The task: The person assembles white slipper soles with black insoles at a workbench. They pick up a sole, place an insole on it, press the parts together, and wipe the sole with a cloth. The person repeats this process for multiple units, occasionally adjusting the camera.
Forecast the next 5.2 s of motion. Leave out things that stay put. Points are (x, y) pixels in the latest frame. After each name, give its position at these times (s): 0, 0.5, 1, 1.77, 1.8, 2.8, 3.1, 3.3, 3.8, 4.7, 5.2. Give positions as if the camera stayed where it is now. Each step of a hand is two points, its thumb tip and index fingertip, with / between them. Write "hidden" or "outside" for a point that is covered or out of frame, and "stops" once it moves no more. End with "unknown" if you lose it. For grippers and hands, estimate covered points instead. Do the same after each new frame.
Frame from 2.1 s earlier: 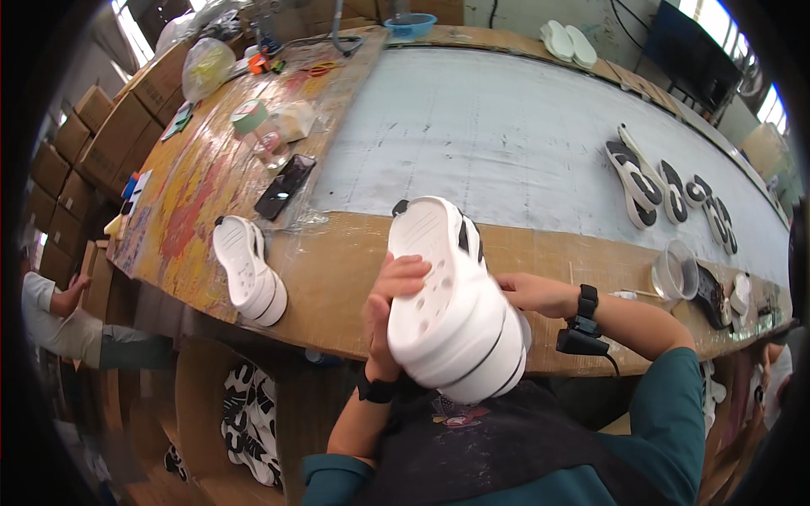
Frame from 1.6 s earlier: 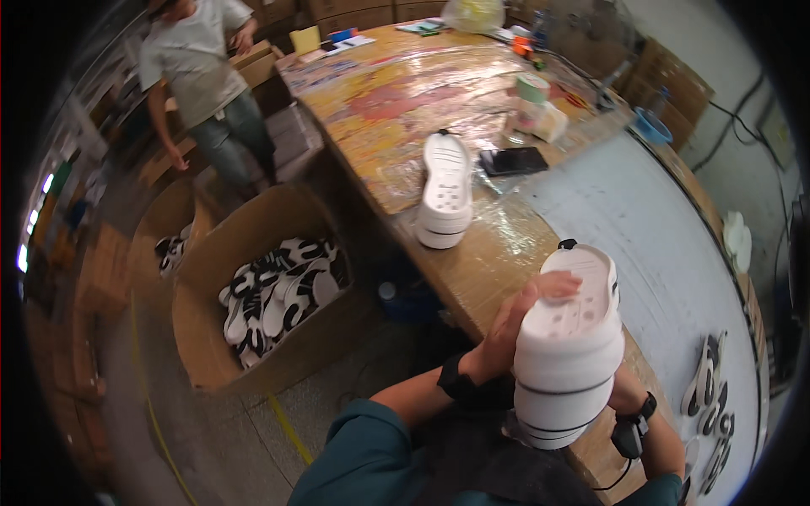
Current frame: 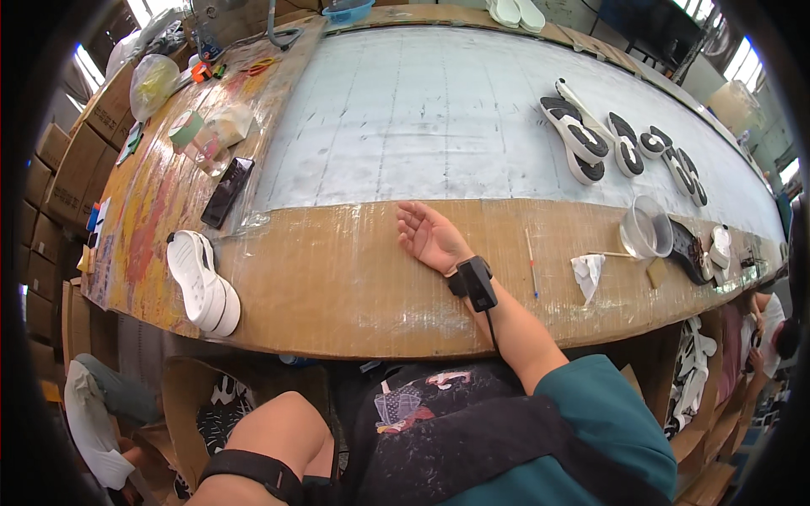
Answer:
right hand: (417, 203)/(400, 206) (401, 209)/(389, 212) (382, 212)/(372, 216) (380, 211)/(371, 217) (379, 211)/(370, 217) (377, 213)/(367, 219) (383, 204)/(380, 209) (419, 202)/(415, 207) (456, 198)/(451, 201) (446, 195)/(441, 193) (458, 180)/(442, 184)

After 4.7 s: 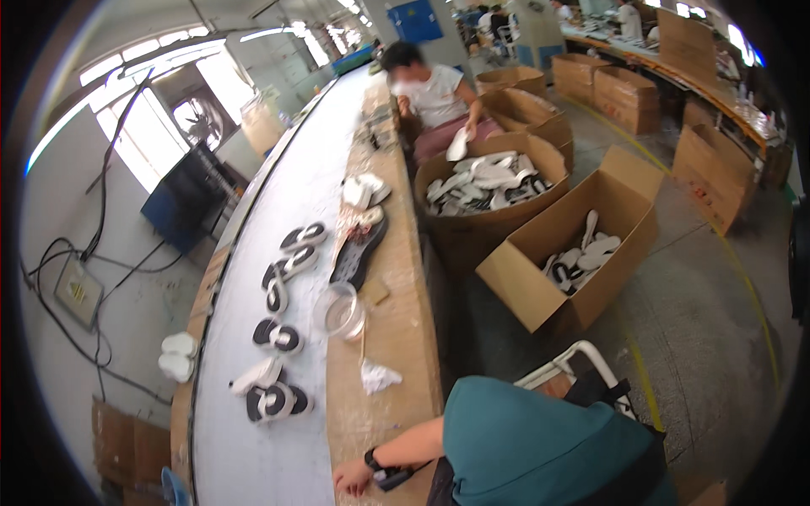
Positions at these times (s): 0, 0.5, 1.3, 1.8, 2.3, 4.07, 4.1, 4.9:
left hand: (385, 486)/(386, 486) outside (382, 487)/(383, 488) (389, 441)/(387, 444) (381, 443)/(377, 445) (371, 460)/(362, 462) (371, 461)/(361, 462) outside
right hand: (338, 491)/(337, 492) (324, 483)/(331, 490) (315, 491)/(317, 496) (347, 499)/(348, 502) (350, 504)/(346, 505) (355, 505)/(352, 503) (355, 505)/(352, 503) (363, 499)/(366, 493)

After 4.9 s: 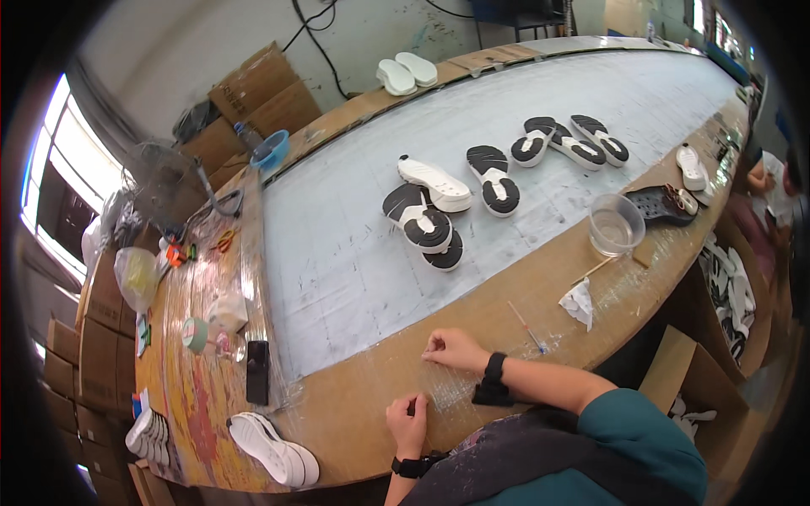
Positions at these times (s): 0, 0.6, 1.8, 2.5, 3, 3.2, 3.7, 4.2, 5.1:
white sole with black tread: (418, 218) (411, 224) (405, 357) (367, 358) (395, 356) (397, 371) (395, 382) (364, 414) (353, 414)
white sole with black tread: (442, 252) (426, 252) (374, 356) (414, 337) (454, 317) (434, 339) (440, 358) stops
white sole with black tread: (494, 180) (494, 180) (494, 180) (494, 180) (494, 180) (494, 180) (494, 180) (463, 183) (372, 263)
left hand: (422, 398)/(420, 399) (421, 397)/(422, 398) (376, 377)/(372, 356) (402, 406)/(372, 361) (427, 406)/(382, 368) (425, 394)/(386, 360) (396, 401)/(389, 383) (366, 438)/(347, 426) (356, 438)/(346, 427)
right hand: (425, 355)/(432, 352) (428, 272)/(428, 233) (456, 425)/(426, 352) (461, 368)/(441, 334) (481, 339)/(456, 322) (465, 349)/(442, 330) (427, 392)/(405, 376) (450, 208)/(463, 185) (393, 262)/(385, 262)

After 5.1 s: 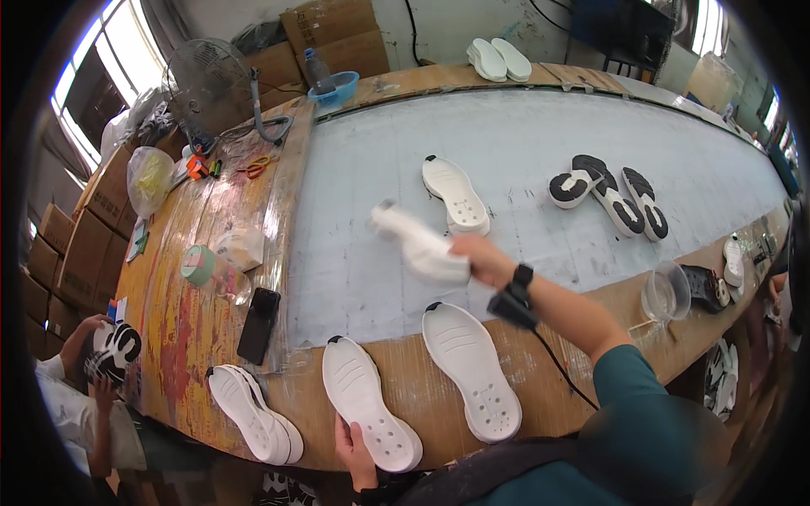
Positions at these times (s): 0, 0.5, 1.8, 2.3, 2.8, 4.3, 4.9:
white sole with black tread: (368, 405) (369, 372) stops
white sole with black tread: (471, 371) (471, 371) (473, 389) (453, 379) (453, 381) (402, 385) outside
white sole with black tread: (456, 195) (454, 191) (485, 379) (489, 373) (500, 399) (364, 446) outside
white sole with black tread: (421, 244) (369, 419) (378, 414) stops
left hand: (354, 423)/(343, 407) (366, 430)/(346, 408) (418, 446)/(394, 411) (458, 458)/(425, 405) (488, 471)/(444, 403) (361, 431)/(372, 408) outside
right hand: (450, 253)/(439, 249) (445, 220)/(451, 209) (506, 382)/(496, 356) (499, 364)/(474, 350) (498, 383)/(469, 359) (504, 427)/(485, 399) (514, 372)/(499, 364)

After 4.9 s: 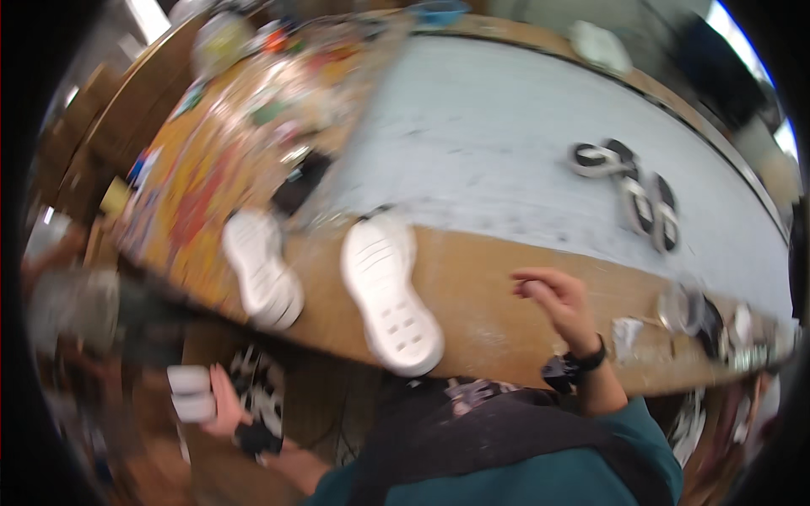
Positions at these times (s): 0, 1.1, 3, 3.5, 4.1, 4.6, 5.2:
white sole with black tread: (600, 158) (628, 174) (399, 288) stops
white sole with black tread: (635, 200) (628, 184) (389, 279) (383, 266) (435, 268) (526, 259) (489, 272)
white sole with black tread: (666, 213) (666, 213) (666, 213) (629, 188) (502, 258) stops
left hand: (190, 408)/(201, 377) (398, 294)/(403, 291) (367, 311)/(393, 285) (365, 297)/(393, 286) (406, 305)/(426, 274) (523, 369)/(488, 253) (426, 289)/(446, 261)
right hand: (531, 287)/(519, 276) (619, 220)/(632, 192) (566, 216)/(562, 213) (628, 190)/(623, 192) (525, 362)/(516, 297) (554, 297)/(506, 269) (533, 314)/(514, 252)

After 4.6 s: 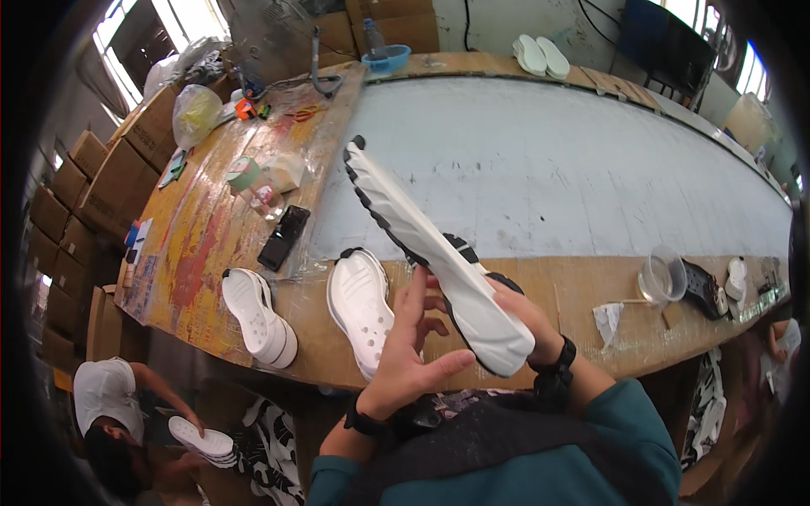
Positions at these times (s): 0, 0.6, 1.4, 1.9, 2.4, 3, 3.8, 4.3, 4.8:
white sole with black tread: (364, 293) (364, 293) (364, 293) (364, 293) (364, 293) (377, 325) (456, 327) stops
white sole with black tread: hidden hidden hidden hidden hidden (357, 326) (427, 336) (428, 341) (429, 333)
white sole with black tread: (363, 310) (363, 310) (363, 310) (363, 310) (363, 310) (346, 329) (409, 347) stops
white sole with black tread: (440, 259) (411, 277) (209, 440) hidden hidden hidden hidden hidden hidden
white sole with black tread: (487, 273) (487, 273) (487, 273) (458, 279) (409, 256) (332, 333) (383, 352) (380, 350) (379, 345)
left hand: (471, 358)/(423, 265) (376, 303)/(400, 281) (221, 447)/(209, 418) (285, 375)/(280, 362) (337, 325)/(325, 300) (309, 350)/(322, 351) (382, 390)/(386, 353) (382, 381)/(383, 347) (372, 356)/(379, 330)
right hand: (494, 292)/(454, 278) (466, 307)/(444, 259) (519, 270)/(501, 268) (484, 309)/(488, 264) (466, 263)/(436, 238) (364, 329)/(369, 315) (459, 335)/(450, 313) (470, 335)/(460, 320) (467, 298)/(447, 314)

